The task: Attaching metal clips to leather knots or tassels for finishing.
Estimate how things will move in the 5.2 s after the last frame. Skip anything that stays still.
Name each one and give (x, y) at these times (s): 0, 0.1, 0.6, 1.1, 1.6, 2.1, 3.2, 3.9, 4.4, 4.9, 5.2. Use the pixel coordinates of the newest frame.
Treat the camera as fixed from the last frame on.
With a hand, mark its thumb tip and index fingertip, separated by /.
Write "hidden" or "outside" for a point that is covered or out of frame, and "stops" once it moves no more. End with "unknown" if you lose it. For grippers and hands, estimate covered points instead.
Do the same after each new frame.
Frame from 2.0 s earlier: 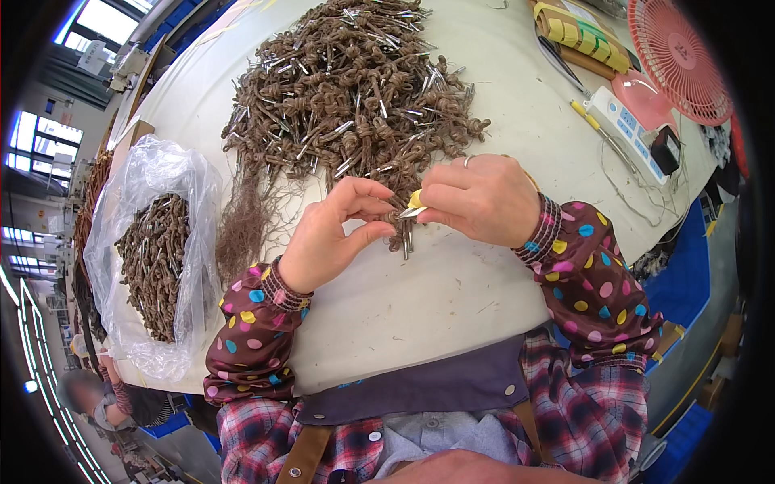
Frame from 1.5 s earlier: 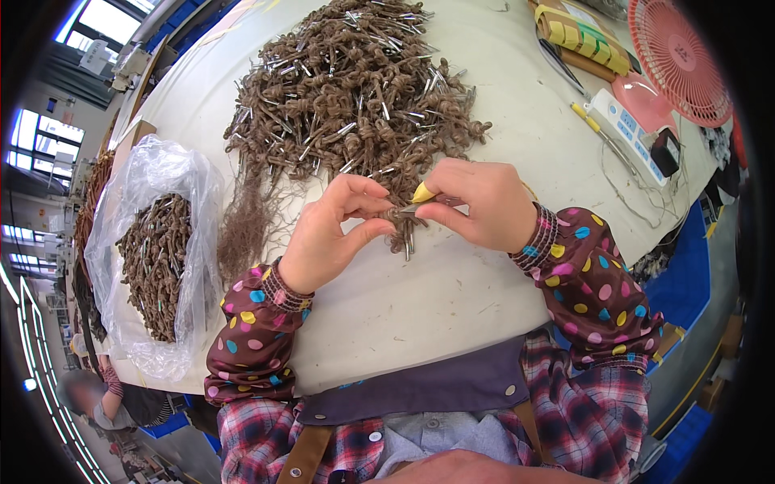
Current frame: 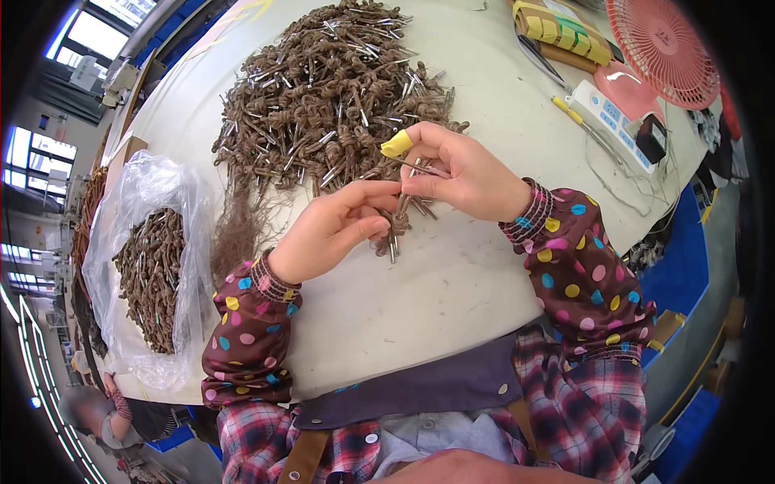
metal thread snips: (420, 167) (422, 169) (422, 169) (430, 191) (413, 205) (422, 200) (418, 186) (410, 175) (432, 143) (407, 168) (421, 154)
small bunch of brown metal-tipped knotted cords: (401, 203) (404, 207) (403, 198) (384, 182) (385, 186) (386, 194) (381, 200) (374, 191) (367, 165) (381, 183) (373, 174)
left hand: (381, 220)/(389, 184) (387, 224)/(397, 205) (389, 208)/(390, 204) (373, 197)/(373, 194) (375, 200)/(373, 195) (371, 198)/(370, 195) (377, 216)/(377, 186) (352, 189)/(369, 173) (345, 181)/(350, 161) (357, 191)/(353, 173) (352, 191)/(340, 175)
right hand: (405, 184)/(391, 149) (407, 183)/(390, 148) (403, 184)/(387, 149) (413, 204)/(427, 172) (404, 214)/(427, 198) (403, 213)/(420, 187) (416, 193)/(413, 173) (400, 181)/(412, 171) (408, 153)/(414, 121) (384, 199)/(376, 142) (391, 180)/(392, 148)

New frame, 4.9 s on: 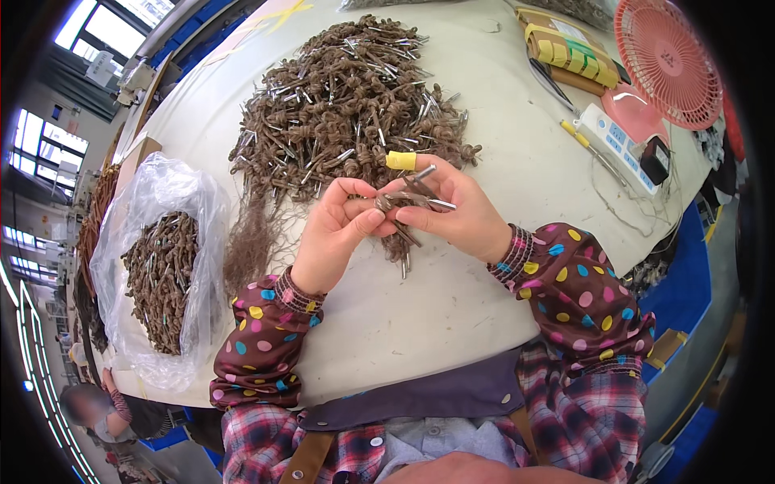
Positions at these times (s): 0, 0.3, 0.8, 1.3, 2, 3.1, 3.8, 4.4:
metal thread snips: (423, 188) (436, 175) (462, 143) (435, 176) (417, 194) (405, 220) (402, 222) (400, 226)
left hand: (374, 207)/(371, 190) (368, 207)/(357, 190) (372, 217)/(370, 202) (376, 218)/(372, 202) (375, 214)/(381, 206) (368, 206)/(365, 201) (373, 211)/(367, 205) (374, 213)/(370, 208)
right hand: (400, 216)/(394, 162) (406, 199)/(408, 168) (435, 170)/(431, 156) (415, 187)/(419, 167) (408, 201)/(415, 194) (397, 229)/(425, 213) (397, 232)/(424, 218) (395, 237)/(421, 220)

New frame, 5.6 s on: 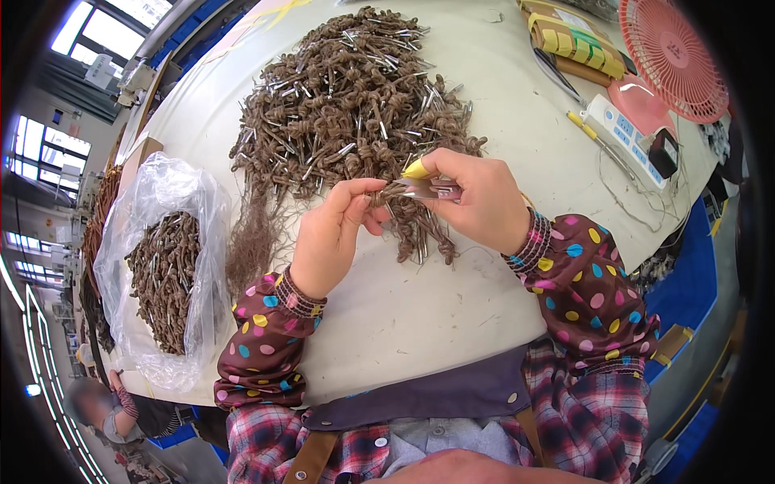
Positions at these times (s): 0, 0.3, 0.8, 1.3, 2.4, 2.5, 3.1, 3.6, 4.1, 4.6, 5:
metal thread snips: (429, 189) (425, 190) (421, 196) (434, 196) (430, 176) (425, 179) (430, 210) (421, 214) (421, 183) (423, 241) (432, 209)
small bunch of brown metal-tipped knotted cords: (390, 194) (385, 198) (392, 204) (381, 201) (412, 210) (411, 214) (387, 214) (394, 218) (406, 213) (393, 232) (391, 213)
left hand: (366, 201)/(374, 183) (376, 207)/(381, 181) (382, 212)/(386, 201) (354, 180)/(357, 150) (391, 223)/(393, 217) (393, 224)/(394, 221) (383, 211)/(384, 205) (391, 221)/(390, 213) (404, 235)/(410, 227) (389, 240)/(388, 210) (383, 228)/(373, 189)
right hand: (417, 195)/(417, 173) (422, 196)/(423, 179) (408, 205)/(419, 188) (438, 192)/(435, 173) (416, 192)/(419, 176) (411, 195)/(409, 175) (416, 214)/(440, 204) (414, 224)/(437, 208) (402, 202)/(399, 180) (413, 257)/(405, 217) (420, 218)/(409, 179)

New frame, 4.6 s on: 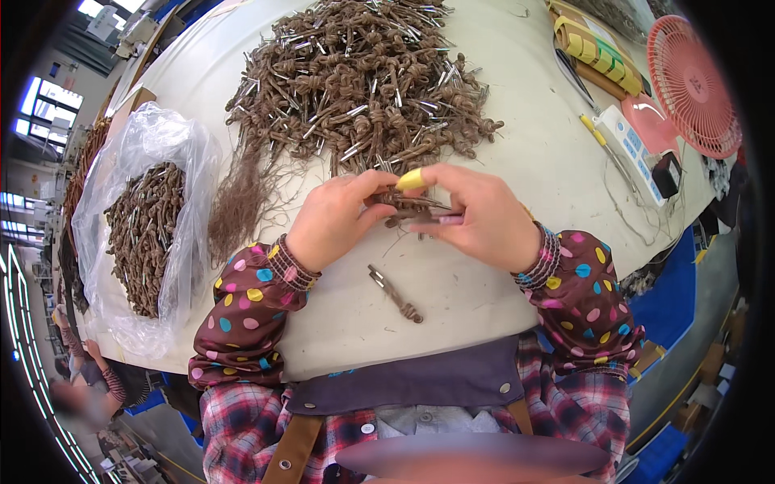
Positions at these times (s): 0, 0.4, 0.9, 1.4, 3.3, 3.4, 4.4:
metal thread snips: (429, 214) (441, 183) (474, 150) (433, 165) (403, 175) (407, 171) (420, 162)
small bunch of brown metal-tipped knotted cords: (397, 202) (398, 182) (361, 130) (392, 167) (376, 169) (377, 165) (396, 176)
left hand: (389, 210)/(393, 179) (388, 196)/(384, 154) (339, 154)/(324, 117) (375, 179)/(368, 145) (356, 157)/(356, 153) (356, 157)/(357, 151) (358, 172)/(361, 160)
right hand: (417, 230)/(414, 187) (427, 191)/(422, 150) (443, 147)/(446, 122) (418, 173)/(417, 142) (391, 185)/(406, 147) (392, 184)/(407, 151) (399, 184)/(402, 178)

